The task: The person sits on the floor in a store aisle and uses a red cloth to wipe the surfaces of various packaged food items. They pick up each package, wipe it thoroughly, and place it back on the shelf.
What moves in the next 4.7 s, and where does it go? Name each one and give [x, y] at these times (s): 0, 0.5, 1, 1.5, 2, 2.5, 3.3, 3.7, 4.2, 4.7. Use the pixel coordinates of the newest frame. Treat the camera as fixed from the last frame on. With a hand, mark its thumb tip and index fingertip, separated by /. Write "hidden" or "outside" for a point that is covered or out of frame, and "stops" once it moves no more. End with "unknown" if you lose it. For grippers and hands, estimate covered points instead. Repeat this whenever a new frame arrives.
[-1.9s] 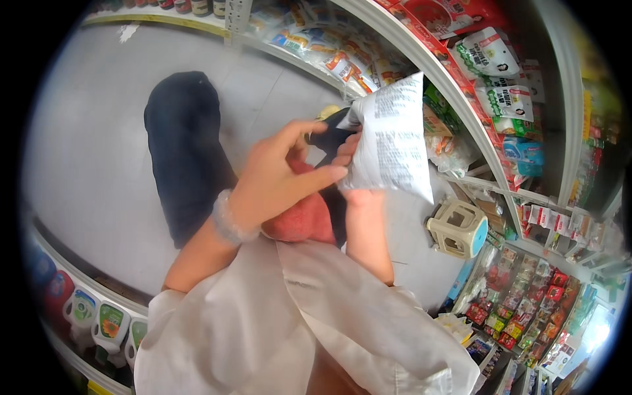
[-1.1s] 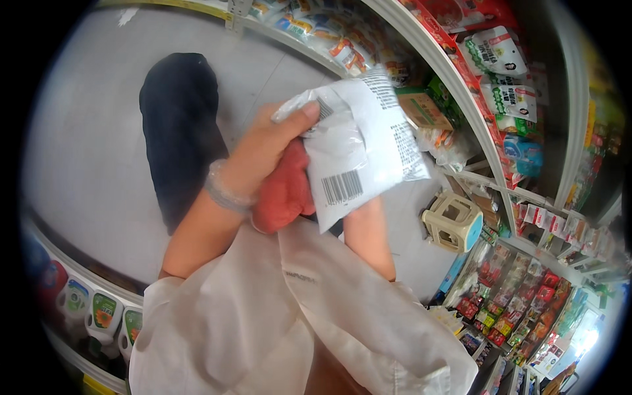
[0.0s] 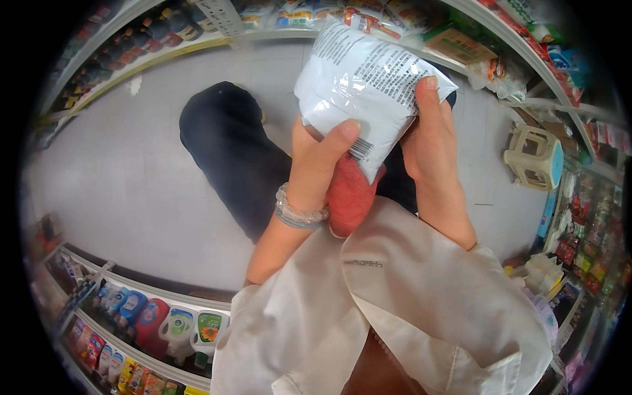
red cloth with white trim: [350, 196] [351, 196] [351, 190] [318, 146] [251, 58] [239, 67] [251, 69] [238, 71] [315, 99] [329, 73]
white rice vinegar pouch: [367, 95] [365, 93] [363, 91] [354, 78] [343, 3] outside hidden hidden hidden hidden
white rice vinegar pouch: hidden hidden hidden hidden [245, 21] [245, 21] [251, 18] [248, 9] [239, 52] [332, 139]
left hand: [349, 121]/[354, 97] [368, 126]/[358, 91] [365, 121]/[352, 91] [321, 79]/[303, 72] [258, 16]/[258, 17] [271, 17]/[272, 19] [274, 12]/[279, 14] [259, 15]/[262, 16] [270, 36]/[293, 21] [401, 102]/[395, 67]
right hand: [428, 75]/[390, 67] [428, 74]/[390, 62] [423, 72]/[390, 60] [403, 63]/[379, 58] outside outside [260, 15]/[262, 10] outside [300, 53]/[304, 42] [374, 71]/[352, 62]

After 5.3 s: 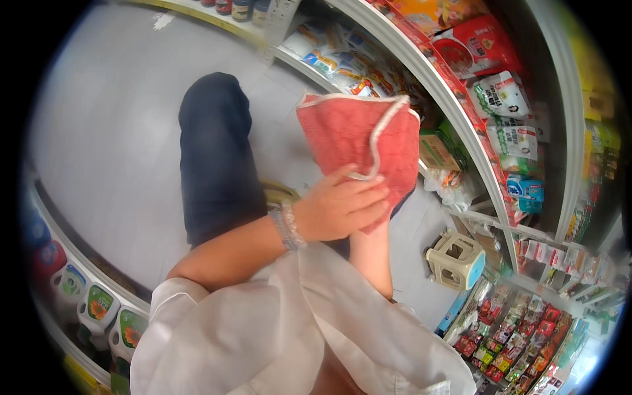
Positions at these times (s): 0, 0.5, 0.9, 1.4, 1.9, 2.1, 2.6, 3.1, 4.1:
red cloth with white trim: [363, 146] [340, 186] [376, 156] [430, 152] [287, 199] [378, 169] [367, 135] [380, 129] [326, 110]
white rice vinegar pouch: [357, 169] [396, 155] [317, 143] [312, 137] [302, 125] [296, 125] [310, 139] [310, 130] [375, 173]
left hand: [365, 210]/[379, 204] [335, 146]/[355, 137] [282, 116]/[330, 117] [284, 118]/[326, 114] [287, 120]/[326, 107] [327, 153]/[325, 116] [338, 162]/[334, 123] [325, 166]/[321, 124] [275, 105]/[310, 107]
right hand: [398, 159]/[385, 139] [410, 163]/[406, 136] [377, 175]/[392, 136] [452, 162]/[454, 147] [295, 213]/[300, 190] [392, 170]/[383, 160] [381, 138]/[368, 124] [367, 178]/[324, 182] [420, 184]/[409, 159]

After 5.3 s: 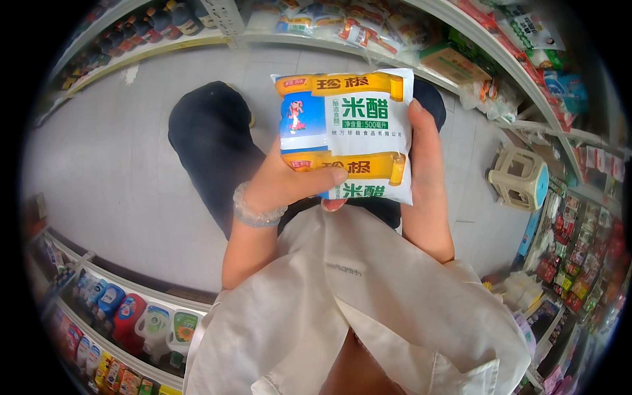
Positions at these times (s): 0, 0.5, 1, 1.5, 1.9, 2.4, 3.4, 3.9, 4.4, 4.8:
red cloth with white trim: [334, 203] [327, 198] [313, 199] [309, 194] [322, 144] [313, 137] [328, 122] [331, 114] [364, 142] [359, 137]
white rice vinegar pouch: [346, 136] [345, 134] [340, 137] [342, 132] [400, 128] [425, 136] [395, 135] [417, 125] [445, 119] [454, 140]
left hand: [342, 174]/[339, 121] [338, 174]/[336, 129] [307, 148]/[326, 129] [317, 149]/[333, 141] [325, 164]/[322, 166] [314, 143]/[282, 159] [366, 163]/[352, 159] [389, 170]/[412, 156] [348, 167]/[362, 166] [367, 168]/[347, 152]
right hand: [416, 101]/[377, 92] [419, 105]/[377, 86] [387, 108]/[369, 96] [391, 104]/[366, 96] [383, 97]/[343, 93] [414, 103]/[383, 92] [355, 108]/[339, 111] [387, 99]/[359, 89] [444, 82]/[414, 50] [462, 105]/[421, 70]

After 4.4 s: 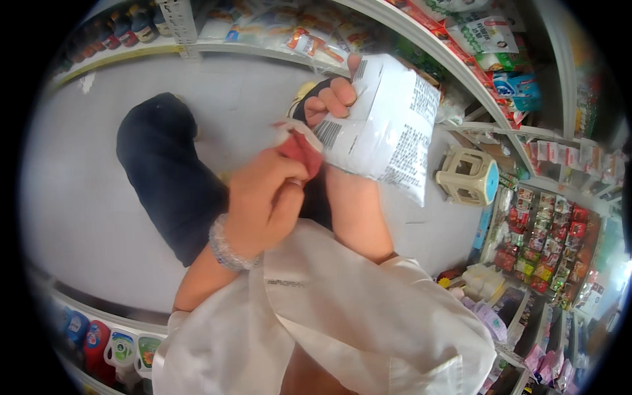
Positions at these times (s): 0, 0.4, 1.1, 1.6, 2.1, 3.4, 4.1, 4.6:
red cloth with white trim: [300, 150] [296, 146] [239, 110] [293, 117] [286, 110] [197, 67] [199, 70] [190, 67]
white rice vinegar pouch: [383, 123] [384, 142] [299, 173] [297, 172] [291, 158] [209, 25] [220, 20] [207, 36]
left hand: [286, 177]/[299, 174] [305, 176]/[284, 161] [262, 156]/[277, 146] [261, 147]/[269, 141] [249, 135]/[263, 134] [215, 68]/[217, 60] [218, 67]/[220, 68] [218, 58]/[220, 53]
right hand: [383, 88]/[354, 57] [401, 108]/[359, 76] [268, 159]/[249, 187] [270, 149]/[246, 167] [261, 144]/[240, 161] [218, 18]/[231, 13] [239, 20]/[243, 15] [256, 19]/[256, 20]

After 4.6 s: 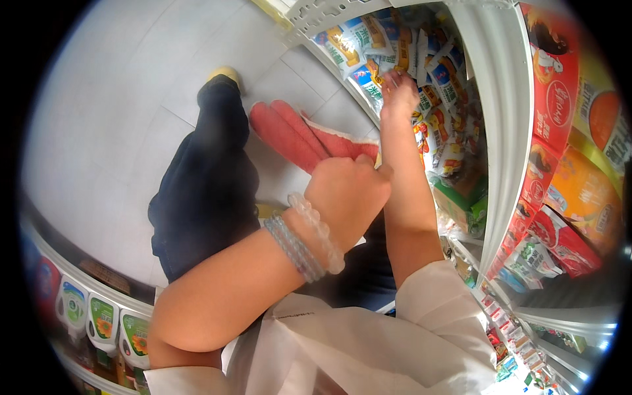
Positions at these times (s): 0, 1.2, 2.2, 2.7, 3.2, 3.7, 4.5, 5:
red cloth with white trim: [308, 138] [316, 138] [373, 146] [405, 152] [401, 218] [441, 200] [433, 129] [297, 127]
white rice vinegar pouch: [369, 83] [401, 118] [435, 194] [441, 165] [442, 230] [452, 248] [458, 260] [415, 205]
left hand: [360, 189]/[366, 179] [360, 171]/[352, 170] [418, 119]/[422, 127] [396, 129]/[410, 123] [406, 127]/[409, 141] [424, 147]/[411, 127] [399, 154]/[414, 163] [359, 131]/[339, 119]
right hand: [404, 73]/[400, 70] [423, 121]/[414, 127] [449, 148]/[434, 131] [372, 189]/[377, 155] [424, 170]/[416, 140] [415, 227]/[452, 173] [426, 161]/[416, 133] [384, 185]/[387, 147]

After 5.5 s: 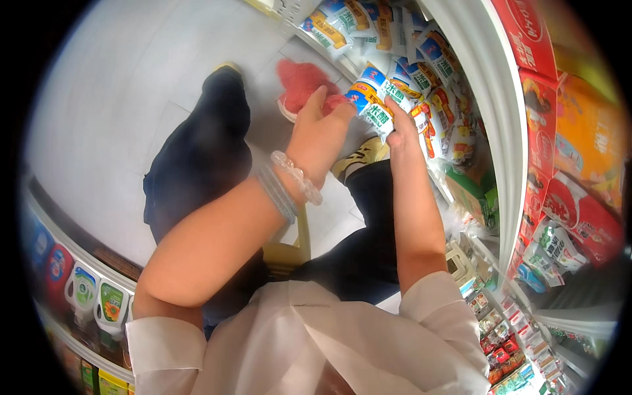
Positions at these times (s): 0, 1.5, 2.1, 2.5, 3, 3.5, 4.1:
red cloth with white trim: [304, 87] [313, 98] [315, 96] [314, 97] [299, 98] [308, 103] [307, 101]
white rice vinegar pouch: [377, 101] [352, 57] [350, 65] stops
white rice vinegar pouch: [439, 57] [439, 57] [441, 52] [391, 30] [362, 39] [357, 40] [361, 18]
left hand: [350, 105]/[324, 94] [360, 116]/[344, 99] [366, 116]/[353, 101] [365, 118]/[353, 101] [354, 112]/[327, 97] [366, 116]/[336, 101] [369, 118]/[339, 99]
right hand: [386, 97]/[386, 95] [365, 71]/[381, 59] [455, 69]/[449, 65] [414, 49]/[406, 42] [376, 55]/[376, 57] [376, 43]/[385, 57] [381, 22]/[389, 33]

